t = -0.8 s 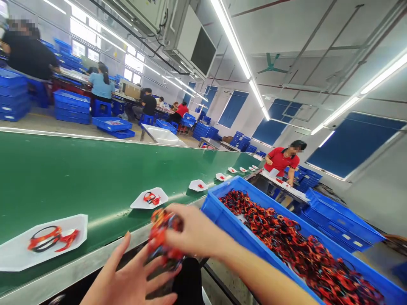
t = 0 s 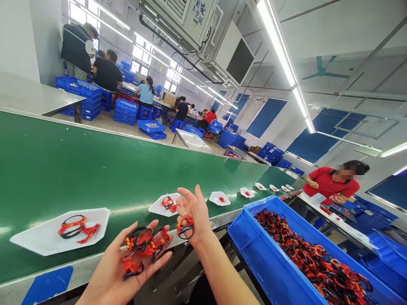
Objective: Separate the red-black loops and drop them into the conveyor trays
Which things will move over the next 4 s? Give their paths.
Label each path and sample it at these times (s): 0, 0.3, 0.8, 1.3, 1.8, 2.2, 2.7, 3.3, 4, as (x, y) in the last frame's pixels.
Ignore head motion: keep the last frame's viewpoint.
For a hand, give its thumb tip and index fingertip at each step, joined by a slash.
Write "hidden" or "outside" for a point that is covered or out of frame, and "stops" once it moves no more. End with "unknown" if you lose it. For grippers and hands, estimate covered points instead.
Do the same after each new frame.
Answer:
first bunch of red-black loops: (145, 247) (150, 258) (158, 259) (151, 253) (151, 262) (150, 263) (149, 262) (149, 261) (154, 272)
red-black loop: (186, 227) (192, 236) (200, 235) (207, 199) (198, 203) stops
red-black loop: hidden hidden hidden hidden (179, 240) (205, 230) (206, 238) (218, 197) (216, 200)
left hand: (143, 226)/(153, 223) (149, 236)/(157, 233) (155, 240)/(162, 234) (146, 236)/(156, 231) (151, 242)/(161, 235) (152, 242)/(162, 237) (150, 242)/(162, 237) (151, 239)/(159, 233) (158, 247)/(166, 240)
right hand: (193, 187)/(178, 191) (203, 197)/(190, 201) (209, 202)/(195, 206) (210, 184)/(205, 190) (182, 232)/(176, 230) (201, 228)/(198, 228) (204, 241)/(194, 236) (216, 190)/(215, 189) (190, 241)/(186, 247)

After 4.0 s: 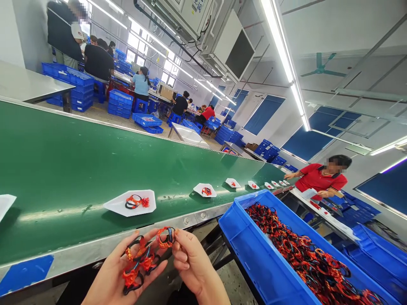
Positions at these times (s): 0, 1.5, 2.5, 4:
first bunch of red-black loops: (139, 262) (135, 260) (144, 276) (136, 265)
red-black loop: (165, 237) (196, 206) (142, 188) (142, 188)
red-black loop: hidden hidden (144, 248) (181, 228)
left hand: (144, 237)/(154, 230) (137, 236)/(148, 229) (149, 234)/(161, 238) (144, 243)/(148, 236)
right hand: (177, 232)/(173, 238) (198, 208)/(196, 211) (149, 246)/(141, 240) (177, 227)/(177, 227)

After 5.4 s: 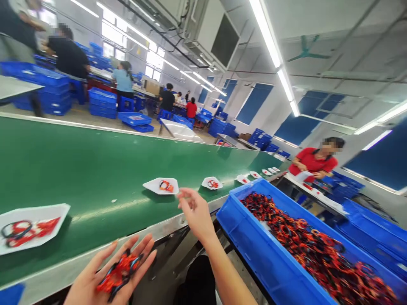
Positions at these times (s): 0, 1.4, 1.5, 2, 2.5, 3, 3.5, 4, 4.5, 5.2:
red-black loop: hidden (153, 259) (154, 258) (164, 253) (164, 252) (204, 182) (205, 194) stops
red-black loop: hidden (123, 297) (122, 298) (123, 297) (122, 301) (112, 290) (113, 284) (150, 259) (153, 254) (153, 254)
right hand: (182, 201)/(179, 192) (168, 251)/(165, 241) (171, 249)/(169, 239) (174, 247)/(172, 240) (168, 250)/(166, 245) (203, 184)/(202, 183) (184, 199)/(184, 187) (159, 256)/(151, 249) (172, 246)/(160, 242) (168, 256)/(159, 242)

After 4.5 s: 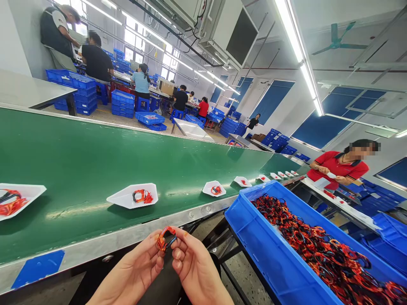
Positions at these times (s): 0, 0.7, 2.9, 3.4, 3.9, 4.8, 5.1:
red-black loop: (167, 239) (167, 239) (215, 183) stops
second bunch of red-black loops: hidden hidden hidden (272, 204) (275, 189) (144, 200) (147, 212)
right hand: (184, 233)/(174, 228) (181, 241)/(173, 229) (254, 208)/(256, 205) (273, 204)/(273, 204) (264, 181)/(258, 181) (154, 191)/(143, 180) (165, 198)/(160, 191)

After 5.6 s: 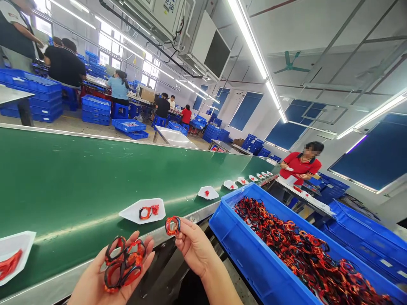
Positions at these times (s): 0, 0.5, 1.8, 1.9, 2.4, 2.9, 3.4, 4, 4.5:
second bunch of red-black loops: (125, 263) (126, 266) (127, 266) (129, 266) (132, 268) (138, 274) (139, 273) (147, 284) (142, 301)
red-black loop: (173, 225) (175, 227) (185, 200) stops
red-black loop: hidden hidden (158, 255) (161, 252) (165, 247) (163, 251) (199, 193) (185, 200) (185, 200)
left hand: (121, 245)/(133, 236) (122, 250)/(131, 241) (125, 252)/(133, 242) (126, 252)/(134, 242) (132, 254)/(140, 245) (139, 259)/(142, 252) (142, 255)/(150, 250) (154, 258)/(163, 256) (156, 257)/(165, 265)
right hand: (178, 222)/(174, 219) (180, 225)/(177, 224) (169, 253)/(164, 259) (172, 251)/(166, 256) (176, 248)/(165, 250) (178, 241)/(172, 257) (198, 195)/(197, 195) (153, 257)/(141, 253) (167, 245)/(163, 248)

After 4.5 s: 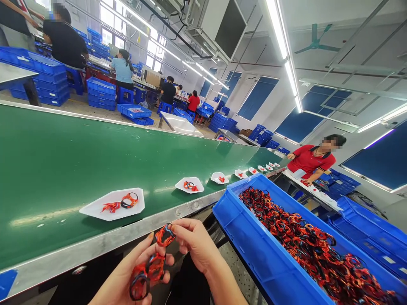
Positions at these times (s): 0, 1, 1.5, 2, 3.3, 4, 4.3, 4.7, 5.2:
second bunch of red-black loops: (146, 275) (146, 263) (141, 269) (136, 250) hidden hidden hidden hidden hidden
red-black loop: (165, 236) (169, 239) (173, 238) (191, 189) (155, 192) stops
red-black loop: hidden hidden hidden hidden (171, 246) (201, 178) (198, 180) (187, 188) (187, 188)
red-black loop: hidden hidden hidden hidden (131, 260) (129, 256) (123, 254) (141, 248) (159, 240)
left hand: (159, 237)/(168, 245) (166, 240)/(166, 243) (153, 236)/(166, 237) (142, 235)/(148, 221) (141, 236)/(151, 225) (136, 232)/(146, 222) (129, 229)/(142, 220) (134, 230)/(149, 221) (135, 230)/(147, 222)
right hand: (171, 227)/(167, 230) (176, 237)/(173, 238) (177, 240)/(171, 243) (190, 194)/(189, 195) (166, 236)/(165, 244) (202, 173)/(204, 174) (188, 183)/(187, 183) (147, 243)/(143, 255) (169, 236)/(167, 245)

